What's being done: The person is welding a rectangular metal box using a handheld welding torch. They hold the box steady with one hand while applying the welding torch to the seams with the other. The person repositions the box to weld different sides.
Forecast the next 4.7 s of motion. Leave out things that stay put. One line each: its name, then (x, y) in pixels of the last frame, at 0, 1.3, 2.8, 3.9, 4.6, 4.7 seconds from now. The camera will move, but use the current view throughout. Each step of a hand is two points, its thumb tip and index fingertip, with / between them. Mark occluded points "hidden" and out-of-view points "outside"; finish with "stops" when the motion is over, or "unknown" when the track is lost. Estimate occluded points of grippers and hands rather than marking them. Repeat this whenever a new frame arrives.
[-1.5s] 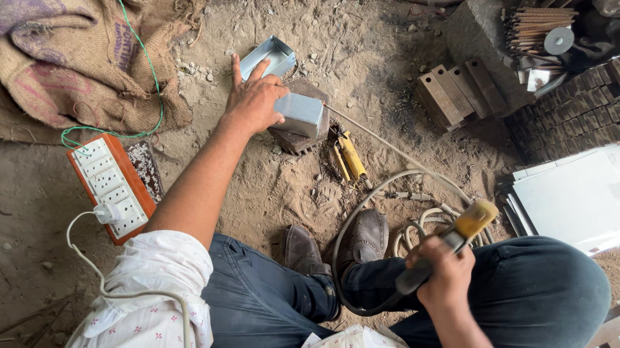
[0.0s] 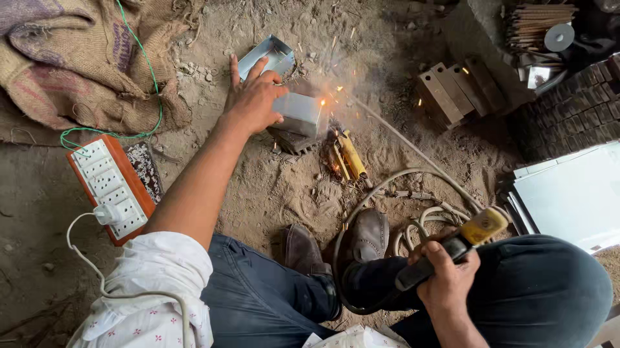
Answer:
yellow and black welding torch with rod: (457, 246) (448, 248) (461, 252) (450, 261) (451, 259) (457, 259)
left hand: (278, 123)/(285, 96) (267, 104)/(261, 72) (264, 98)/(260, 68) (262, 97)/(256, 66) stops
right hand: (431, 246)/(442, 235) (421, 249)/(430, 242) (432, 254)/(443, 244) (420, 264)/(431, 253) (418, 265)/(433, 251) (425, 264)/(438, 251)

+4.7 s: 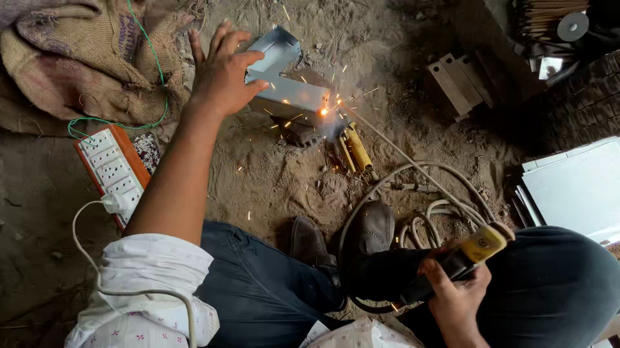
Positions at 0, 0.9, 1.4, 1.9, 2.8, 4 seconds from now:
yellow and black welding torch with rod: (461, 259) (453, 258) (452, 259) (451, 264) (448, 267) (418, 282)
left hand: (265, 87)/(261, 57) (266, 89)/(261, 59) (267, 88)/(262, 59) (294, 118)/(298, 83) (290, 114)/(294, 77) (287, 100)/(288, 81)
right hand: (429, 263)/(443, 250) (422, 261)/(433, 252) (420, 261)/(433, 252) (422, 265)/(434, 255) (412, 272)/(429, 262) (394, 282)/(417, 268)

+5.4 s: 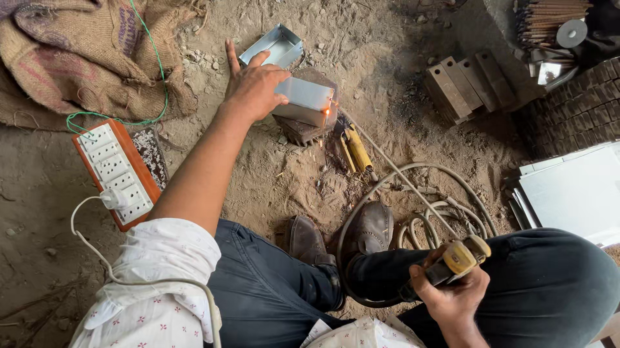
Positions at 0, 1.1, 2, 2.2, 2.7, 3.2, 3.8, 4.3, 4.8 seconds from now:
rectangular metal box: (297, 100) (296, 98) (299, 103) (300, 94) (304, 102) (295, 103) (299, 93) (291, 89) (289, 92)
yellow and black welding torch with rod: (449, 267) (462, 267) (459, 263) (460, 261) (460, 259) (463, 255) (455, 255) (455, 257) (441, 255)
left hand: (287, 103)/(288, 75) (286, 102)/(287, 73) (286, 120)/(294, 81) (283, 114)/(289, 99) (306, 96)/(308, 83) (300, 77)/(304, 83) (289, 79)/(290, 88) (288, 106)/(294, 98) (264, 120)/(290, 98)
right hand: (415, 268)/(433, 258) (426, 264)/(444, 251) (424, 260)/(443, 248) (424, 257)/(442, 247) (423, 256)/(441, 249) (426, 251)/(443, 247) (421, 253)/(437, 251) (421, 257)/(435, 253) (413, 257)/(429, 249)

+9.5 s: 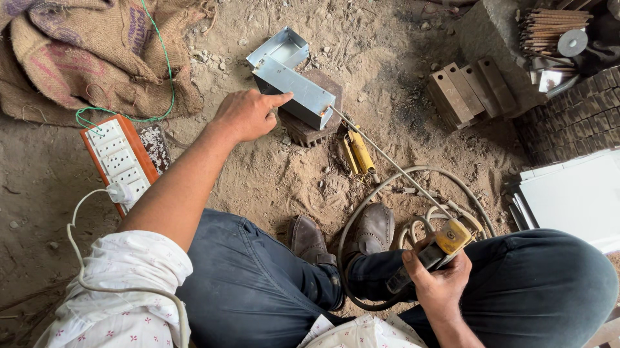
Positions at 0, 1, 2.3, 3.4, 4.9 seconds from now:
yellow and black welding torch with rod: (436, 251) (436, 249) (444, 245) (438, 240) (438, 239)
right hand: (408, 253)/(422, 247) (408, 251)/(423, 244) (414, 245)/(431, 240) (410, 241)/(428, 236) (409, 241)/(423, 239)

